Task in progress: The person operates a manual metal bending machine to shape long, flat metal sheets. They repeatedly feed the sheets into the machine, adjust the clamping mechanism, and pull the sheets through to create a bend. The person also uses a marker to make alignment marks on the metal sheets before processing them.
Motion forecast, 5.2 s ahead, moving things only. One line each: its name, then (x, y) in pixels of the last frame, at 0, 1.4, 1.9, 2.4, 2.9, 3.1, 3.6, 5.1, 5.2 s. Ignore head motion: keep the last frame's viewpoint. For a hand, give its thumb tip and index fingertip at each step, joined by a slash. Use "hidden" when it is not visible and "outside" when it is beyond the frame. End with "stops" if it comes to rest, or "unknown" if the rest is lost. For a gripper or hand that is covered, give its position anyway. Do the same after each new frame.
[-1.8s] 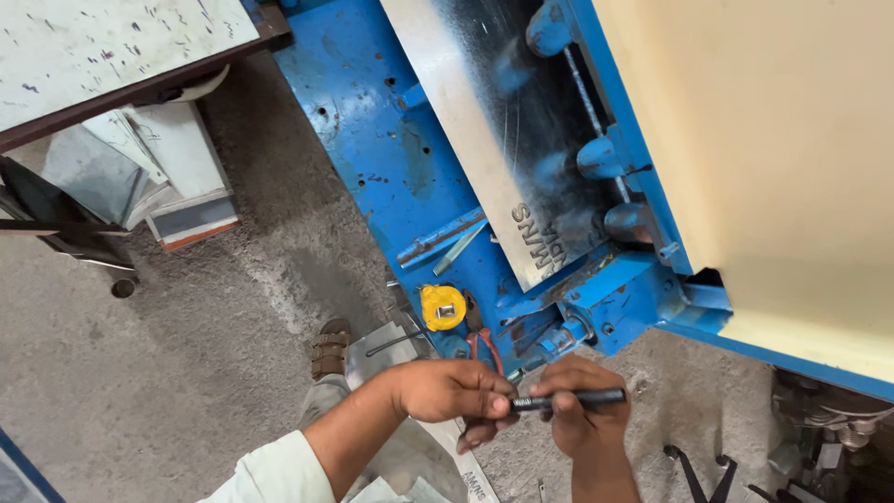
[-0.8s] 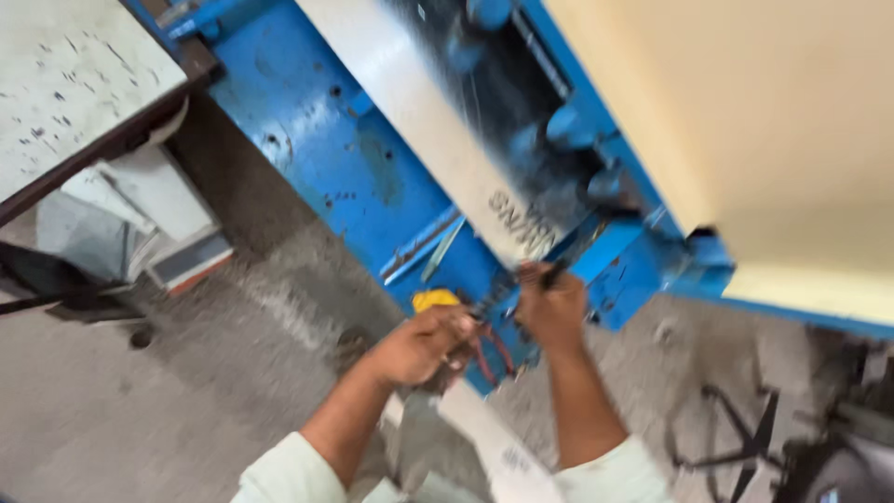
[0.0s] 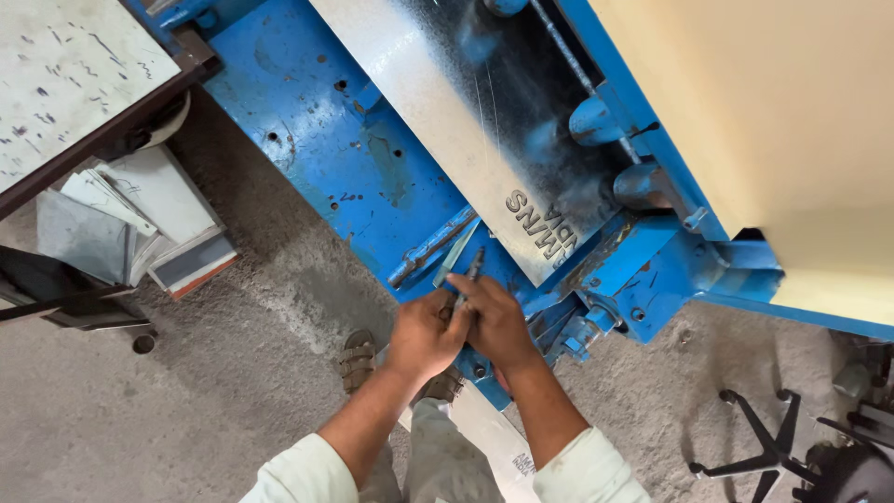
black marker pen: (471, 277) (505, 250) (500, 250) (496, 255) (493, 254) (494, 263) (494, 261) (493, 193) (494, 196)
left hand: (469, 307)/(452, 318) (461, 247)/(471, 201) (460, 244)/(472, 200) (459, 245)/(470, 201) (460, 244)/(471, 201) (462, 244)/(470, 201) (461, 243)/(471, 201) (469, 240)/(464, 173) (470, 243)/(464, 174)
right hand: (458, 299)/(456, 275) (495, 246)/(498, 234) (491, 246)/(495, 236) (488, 246)/(491, 240) (485, 246)/(490, 242) (485, 248)/(489, 246) (484, 248)/(490, 244) (477, 200)/(476, 193) (481, 201)/(480, 194)

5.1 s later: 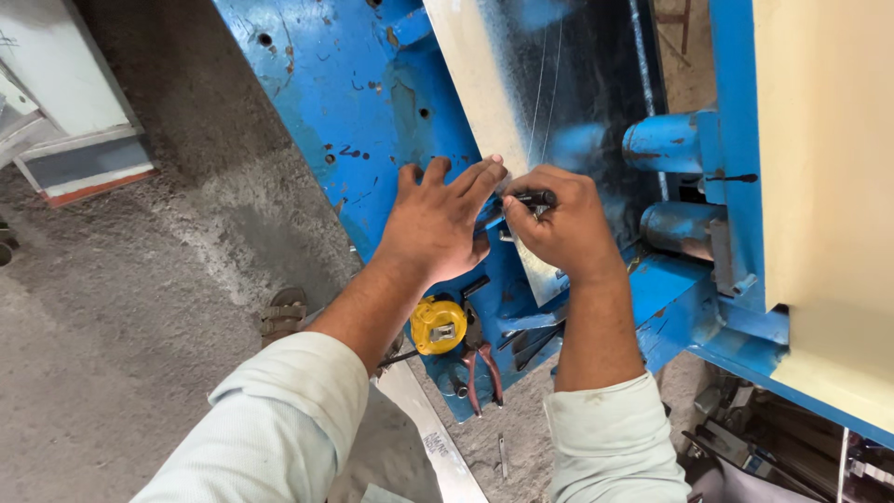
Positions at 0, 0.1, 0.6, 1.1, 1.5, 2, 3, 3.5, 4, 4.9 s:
black marker pen: (531, 198) (530, 201) (540, 221) (542, 233) (542, 242) (525, 189) (518, 188) (543, 222) (534, 245) (487, 281)
left hand: (479, 240)/(496, 163) (478, 243)/(496, 164) (477, 242)/(496, 162) (478, 242)/(496, 162) (481, 242)/(496, 160) (480, 243)/(496, 158) (483, 242)/(491, 146) (485, 240)/(491, 151) (477, 239)/(486, 157) (467, 237)/(478, 160)
right hand: (509, 201)/(509, 193) (512, 203)/(513, 195) (524, 217)/(523, 208) (520, 228)/(523, 218) (521, 233)/(521, 224) (504, 199)/(504, 187) (498, 199)/(498, 186) (519, 224)/(521, 209) (513, 247)/(517, 230) (482, 275)/(494, 266)

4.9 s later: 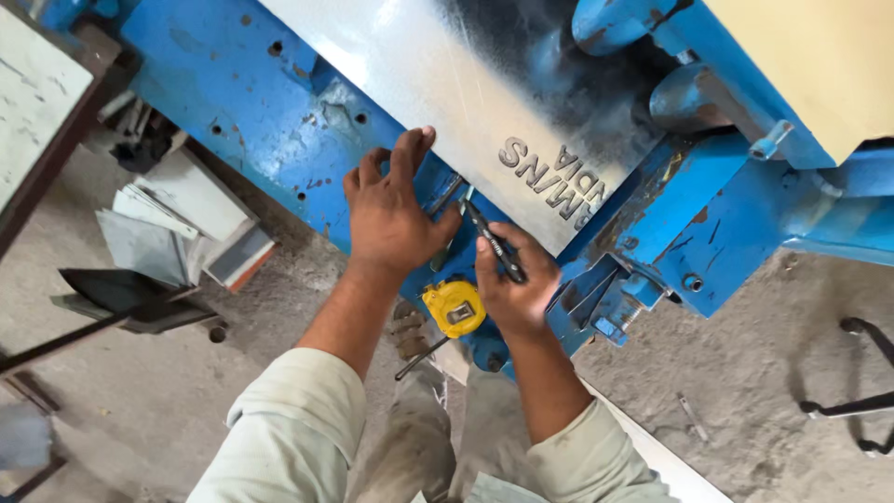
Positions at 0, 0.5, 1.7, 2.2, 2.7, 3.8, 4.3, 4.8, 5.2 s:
black marker pen: (494, 243) (532, 307) (555, 342) (562, 347) (809, 273) hidden hidden hidden hidden
long metal sheet with AM/NS India stamp: (482, 91) (482, 91) (482, 91) (482, 91) (482, 91) (420, 7) (409, 16) outside outside
left hand: (454, 208)/(418, 130) (450, 231)/(459, 195) (490, 326)/(512, 303) (488, 343)/(512, 316) (495, 251)/(493, 229) (554, 192)/(531, 235) (552, 196)/(515, 207) (553, 196)/(515, 209) (556, 195)/(518, 201)
right hand: (486, 239)/(497, 225) (520, 298)/(524, 285) (556, 348)/(551, 330) (551, 341)/(539, 324) (756, 251)/(767, 243) (645, 207)/(662, 215) (634, 200)/(655, 213) (630, 199)/(658, 212) (634, 204)/(663, 214)

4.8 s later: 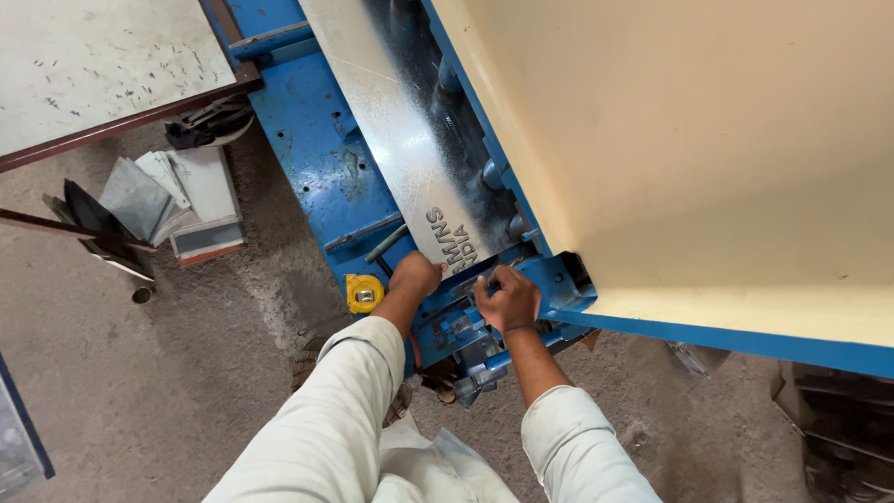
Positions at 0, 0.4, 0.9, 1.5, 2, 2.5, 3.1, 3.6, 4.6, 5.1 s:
long metal sheet with AM/NS India stamp: (402, 133) (409, 135) (409, 138) (415, 145) (418, 152) (416, 146) (326, 160) (191, 232) outside outside
left hand: (447, 263)/(426, 266) (450, 265)/(429, 264) (450, 266)/(433, 264) (457, 263)/(438, 282) (455, 261)/(438, 284) (454, 257)/(449, 267) (348, 305)/(356, 302) (269, 411)/(284, 403) outside outside
right hand: (483, 275)/(495, 287) (484, 278)/(496, 289) (484, 279)/(496, 289) (488, 278)/(496, 286) (489, 276)/(497, 284) (495, 272)/(504, 285) (508, 272)/(513, 289) (318, 410)/(298, 398) outside outside

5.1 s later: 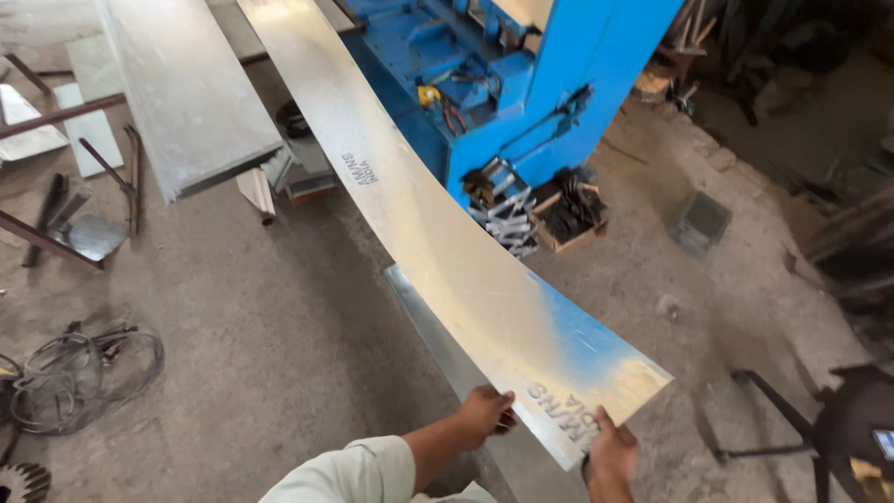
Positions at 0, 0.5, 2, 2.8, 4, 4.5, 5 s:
long metal sheet with AM/NS India stamp: (412, 217) (470, 334) outside outside (450, 339) stops
left hand: (517, 389)/(517, 401) outside outside outside outside outside (278, 346)/(278, 350)
right hand: (599, 410)/(595, 413) outside outside outside outside (604, 428)/(609, 405) (471, 329)/(472, 324)

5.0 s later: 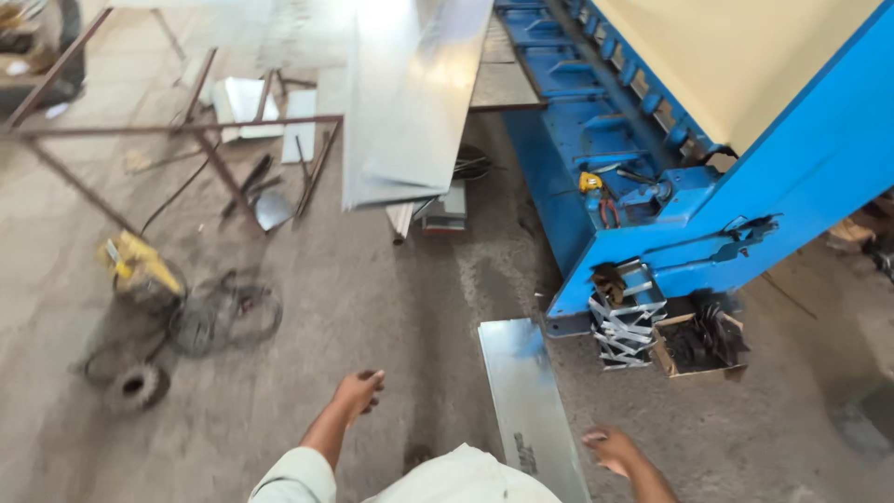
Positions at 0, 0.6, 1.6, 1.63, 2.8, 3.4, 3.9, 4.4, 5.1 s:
long plain galvanized metal sheet: (416, 95) (422, 112) (459, 129) (468, 128) (598, 127) stops
left hand: (387, 367)/(383, 370) (407, 177)/(379, 171) (430, 170)/(409, 178) (442, 171)/(426, 182) (634, 183)/(626, 185) (636, 183)/(631, 185) (631, 185)/(624, 187) (627, 187)/(622, 195) (628, 186)/(623, 195)
right hand: (570, 432)/(571, 427) (583, 313)/(587, 315) (610, 227)/(614, 229) (616, 223)/(619, 225) (667, 166)/(677, 177) (668, 173)/(676, 178) (677, 175)/(678, 181) (674, 179)/(675, 186) (672, 181)/(674, 188)

